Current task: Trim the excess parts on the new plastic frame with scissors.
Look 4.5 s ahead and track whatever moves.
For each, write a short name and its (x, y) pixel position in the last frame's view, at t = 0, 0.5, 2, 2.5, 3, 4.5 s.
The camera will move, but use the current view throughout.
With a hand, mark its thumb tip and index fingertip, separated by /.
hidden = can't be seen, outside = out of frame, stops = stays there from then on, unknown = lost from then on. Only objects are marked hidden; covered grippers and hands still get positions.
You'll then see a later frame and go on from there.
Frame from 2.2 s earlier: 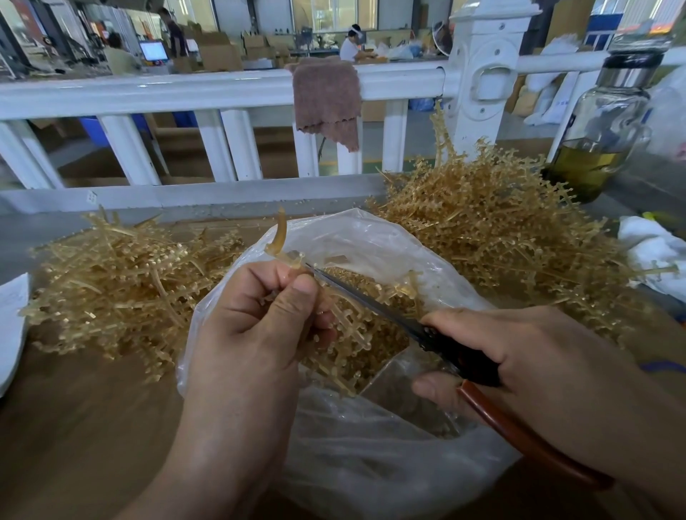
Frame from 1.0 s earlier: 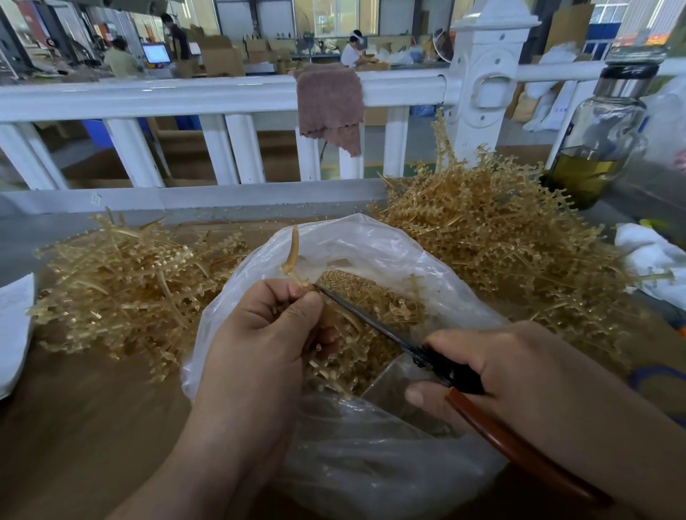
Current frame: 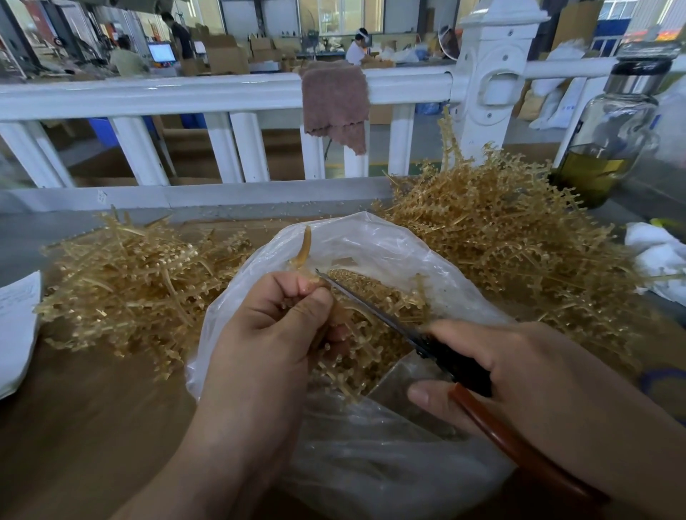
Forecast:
scissors with red-brown handles: (439, 353) (442, 353) (484, 301) hidden hidden hidden
amber branched plastic frame: (333, 300) (340, 303) (407, 316) (424, 299) hidden hidden
left hand: (324, 294)/(332, 305) (330, 297)/(335, 305) (427, 335)/(403, 312) (405, 351)/(407, 350) unknown
right hand: (414, 390)/(429, 366) (425, 390)/(438, 370) (434, 324)/(417, 302) unknown

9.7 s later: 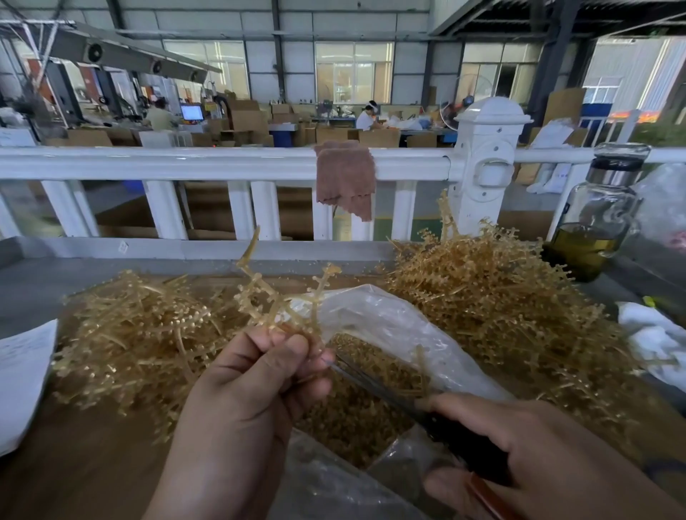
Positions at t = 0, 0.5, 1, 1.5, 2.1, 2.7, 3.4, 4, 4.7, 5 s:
amber branched plastic frame: hidden (286, 297) (291, 291) (300, 293) (300, 294) (303, 301) (300, 304) (303, 305) (317, 303) (315, 304)

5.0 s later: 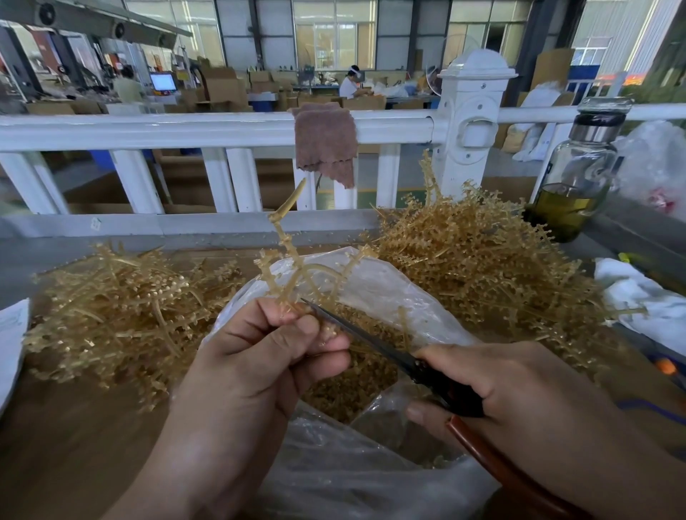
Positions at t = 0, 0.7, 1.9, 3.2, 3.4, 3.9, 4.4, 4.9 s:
scissors with red-brown handles: (431, 378) (433, 377) (433, 379) (451, 397) (448, 402) (470, 387) (451, 385) (431, 377)
amber branched plastic frame: (301, 266) (322, 269) (326, 296) (362, 349) (357, 349) (336, 326) (346, 315) (330, 290)
left hand: (312, 335)/(303, 335) (324, 335)/(314, 333) (313, 304)/(320, 323) (347, 362)/(340, 342) (346, 366)/(344, 354) (321, 367)/(316, 358) (337, 344)/(311, 337) (306, 327)/(299, 331)
right hand: (412, 409)/(440, 402) (406, 415)/(416, 388) (423, 414)/(420, 393) (440, 447)/(447, 403) (444, 451)/(431, 394) (446, 435)/(413, 390) (420, 422)/(422, 385) (418, 430)/(398, 361)

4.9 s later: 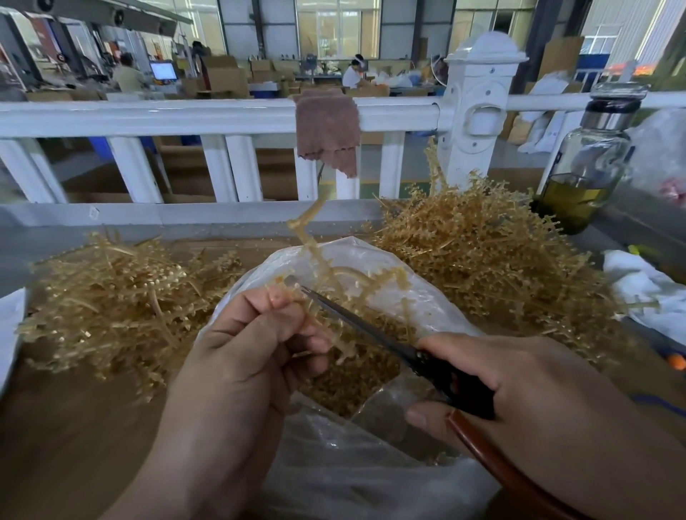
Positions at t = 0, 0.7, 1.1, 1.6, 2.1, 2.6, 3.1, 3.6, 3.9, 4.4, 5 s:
scissors with red-brown handles: (434, 369) (428, 368) (424, 369) (425, 367) (428, 371) (419, 373) (421, 372) (424, 371) (425, 371) (429, 374) (428, 376)
left hand: (305, 316)/(298, 320) (290, 302)/(287, 303) (296, 303)/(298, 293) (297, 303)/(301, 302) (299, 305)/(301, 298) (299, 304)/(301, 309) (303, 301)/(302, 309) (304, 303)/(307, 305) (306, 307)/(308, 313) (292, 297)/(310, 312) (295, 290)/(309, 316)
right hand: (420, 423)/(399, 352) (417, 427)/(394, 337) (410, 424)/(401, 346) (407, 399)/(418, 388) (412, 405)/(416, 386) (398, 425)/(403, 363) (396, 418)/(407, 375) (400, 412)/(417, 382) (402, 416)/(413, 380) (410, 423)/(412, 373) (405, 418)/(416, 385)

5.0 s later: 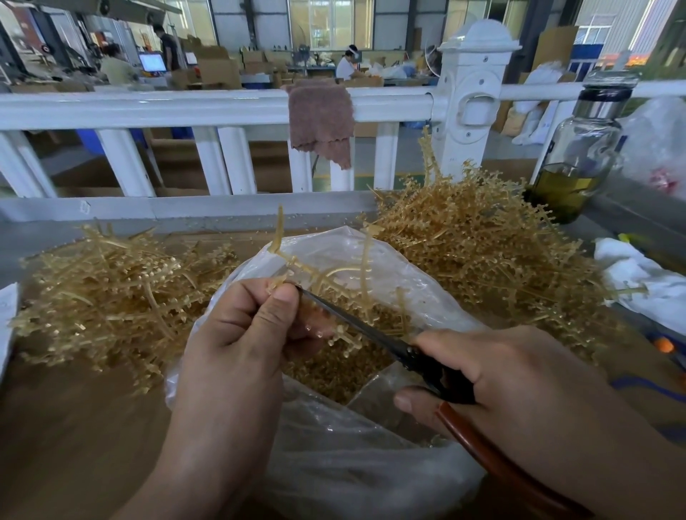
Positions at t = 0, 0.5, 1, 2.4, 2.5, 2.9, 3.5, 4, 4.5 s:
amber branched plastic frame: (324, 281) (327, 292) (334, 297) (349, 313) stops
left hand: (290, 281)/(304, 307) (283, 292)/(292, 296) (284, 289)/(296, 300) (299, 295)/(318, 319) (298, 296)/(316, 317) (311, 288)/(316, 318) (300, 297)/(317, 316) (300, 293)/(320, 310) (307, 287)/(316, 311)
right hand: (400, 404)/(411, 373) (396, 413)/(418, 384) (394, 401)/(426, 385) (394, 390)/(408, 370) (391, 390)/(406, 375) (393, 390)/(412, 383) (391, 405)/(415, 376) (391, 391)/(419, 384) (394, 393)/(418, 381)

